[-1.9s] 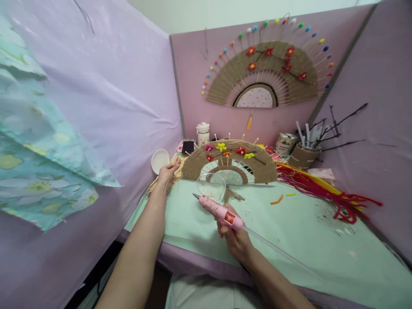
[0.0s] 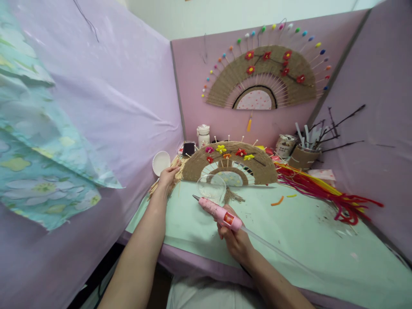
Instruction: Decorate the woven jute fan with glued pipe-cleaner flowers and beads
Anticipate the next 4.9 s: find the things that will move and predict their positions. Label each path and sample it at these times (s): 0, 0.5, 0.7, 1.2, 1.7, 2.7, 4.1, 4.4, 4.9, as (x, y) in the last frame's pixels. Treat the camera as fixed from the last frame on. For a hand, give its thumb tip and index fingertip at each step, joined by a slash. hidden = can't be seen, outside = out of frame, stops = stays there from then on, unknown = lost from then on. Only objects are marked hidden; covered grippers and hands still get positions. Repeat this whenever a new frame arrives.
left hand: (183, 167)/(180, 168) (182, 166)/(179, 167) (182, 166)/(179, 168) (182, 167)/(179, 166) (173, 178)/(173, 178) (185, 190)/(185, 186) (186, 200)/(183, 196) (187, 200)/(183, 198) (186, 197)/(183, 196)

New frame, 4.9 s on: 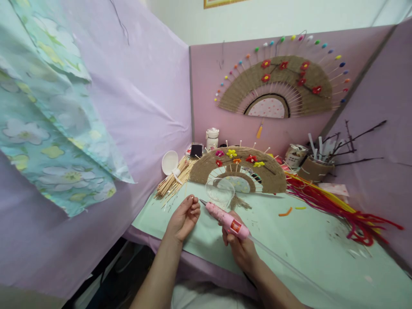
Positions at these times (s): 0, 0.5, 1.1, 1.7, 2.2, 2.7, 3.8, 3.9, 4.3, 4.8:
pink hot glue gun: (229, 222) (223, 222) (220, 222) (220, 224) (220, 224) (220, 223) (220, 223) (222, 223) (230, 224) (229, 224)
left hand: (194, 198)/(191, 197) (195, 201)/(190, 205) (193, 202)/(191, 203) (191, 203)/(190, 206) (193, 204)/(191, 207) (194, 204)/(191, 209) (194, 203)/(190, 207) (194, 204)/(190, 206) (187, 176)/(180, 182) (188, 168)/(183, 170)
right hand: (228, 231)/(221, 231) (222, 230)/(221, 235) (222, 230)/(222, 235) (219, 231)/(219, 236) (218, 231)/(221, 237) (218, 229)/(221, 235) (220, 235)/(218, 236) (222, 236)/(221, 238) (229, 235)/(222, 235) (229, 235)/(227, 240)

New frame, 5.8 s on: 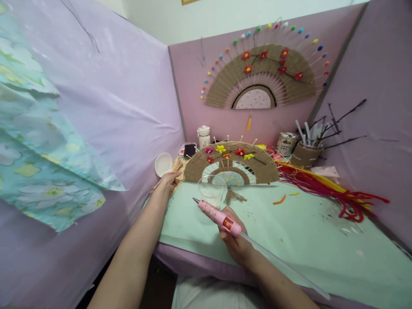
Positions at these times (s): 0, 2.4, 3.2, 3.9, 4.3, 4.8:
pink hot glue gun: (221, 220) (219, 219) (310, 210) (303, 207) (298, 207) (295, 208)
left hand: (184, 171)/(179, 172) (183, 208)/(184, 207) (265, 184)/(259, 187) (261, 182)/(258, 182) (260, 182)/(258, 183) (263, 184)/(261, 185)
right hand: (221, 230)/(218, 230) (219, 231)/(217, 233) (301, 211)/(284, 205) (307, 212)/(288, 212) (301, 213)/(284, 213) (296, 214)/(284, 215)

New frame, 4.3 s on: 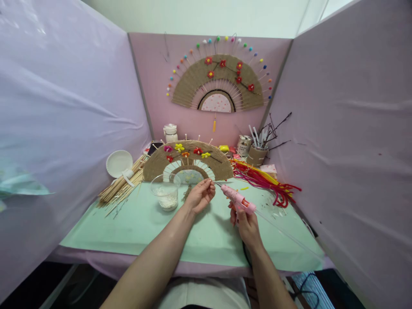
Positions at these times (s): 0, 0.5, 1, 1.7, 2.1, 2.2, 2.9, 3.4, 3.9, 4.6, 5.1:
pink hot glue gun: (239, 201) (236, 202) (236, 203) (236, 202) (236, 202) (236, 202) (235, 202) (236, 203) (237, 204) (253, 204) (255, 203)
left hand: (212, 181)/(210, 181) (213, 182)/(212, 183) (214, 183)/(212, 184) (215, 183)/(213, 184) (215, 183)/(213, 184) (215, 183)/(213, 184) (215, 183)/(213, 185) (214, 184)/(213, 185) (213, 183)/(211, 185) (237, 138)/(230, 137) (221, 142)/(222, 141)
right hand: (239, 205)/(229, 207) (236, 207)/(229, 209) (234, 208)/(230, 210) (234, 207)/(231, 211) (234, 208)/(231, 212) (234, 208)/(231, 213) (233, 208)/(232, 213) (233, 208)/(231, 212) (235, 209)/(232, 214) (252, 207)/(241, 205) (255, 207)/(242, 207)

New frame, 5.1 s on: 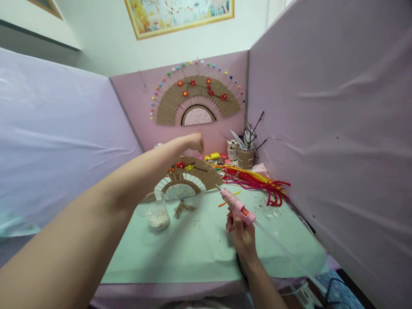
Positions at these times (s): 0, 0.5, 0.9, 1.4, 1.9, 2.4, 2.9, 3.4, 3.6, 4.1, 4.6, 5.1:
pink hot glue gun: (238, 209) (238, 208) (238, 208) (238, 207) (238, 208) (237, 208) (237, 208) (237, 208) (237, 208) (237, 209) (237, 208) (252, 196)
left hand: (201, 153)/(202, 153) (202, 156)/(203, 154) (209, 153)/(207, 152) (200, 156)/(202, 154) (201, 155)/(202, 155) (202, 154)/(204, 153) (200, 155)/(203, 155) (201, 155)/(204, 154) (201, 154)/(203, 154) (200, 155)/(202, 154) (203, 154)/(205, 152) (176, 168)/(177, 168)
right hand: (236, 213)/(227, 215) (236, 213)/(228, 215) (236, 213)/(228, 215) (236, 213)/(228, 212) (236, 213)/(228, 214) (236, 213)/(227, 215) (236, 213)/(227, 215) (235, 214)/(227, 216) (235, 213)/(226, 218) (235, 213)/(227, 218) (235, 213)/(227, 216) (253, 197)/(239, 199)

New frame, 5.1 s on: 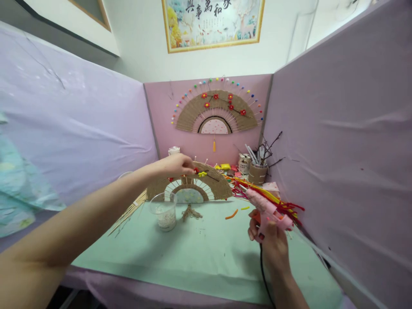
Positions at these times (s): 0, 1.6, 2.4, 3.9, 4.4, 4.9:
pink hot glue gun: (267, 213) (261, 192) (259, 192) (256, 193) (254, 194) (245, 218)
wooden cotton swab: hidden hidden (163, 199) (161, 191) (158, 182) (153, 190)
left hand: (193, 173)/(193, 172) (167, 218)/(168, 216) (166, 197)/(163, 197) (162, 189)/(159, 193) (162, 182)/(158, 185) (154, 187)/(152, 192)
right hand: (268, 214)/(252, 213) (261, 191)/(251, 195) (261, 191)/(252, 196) (256, 194)/(249, 199) (255, 194)/(249, 201) (248, 224)/(251, 223)

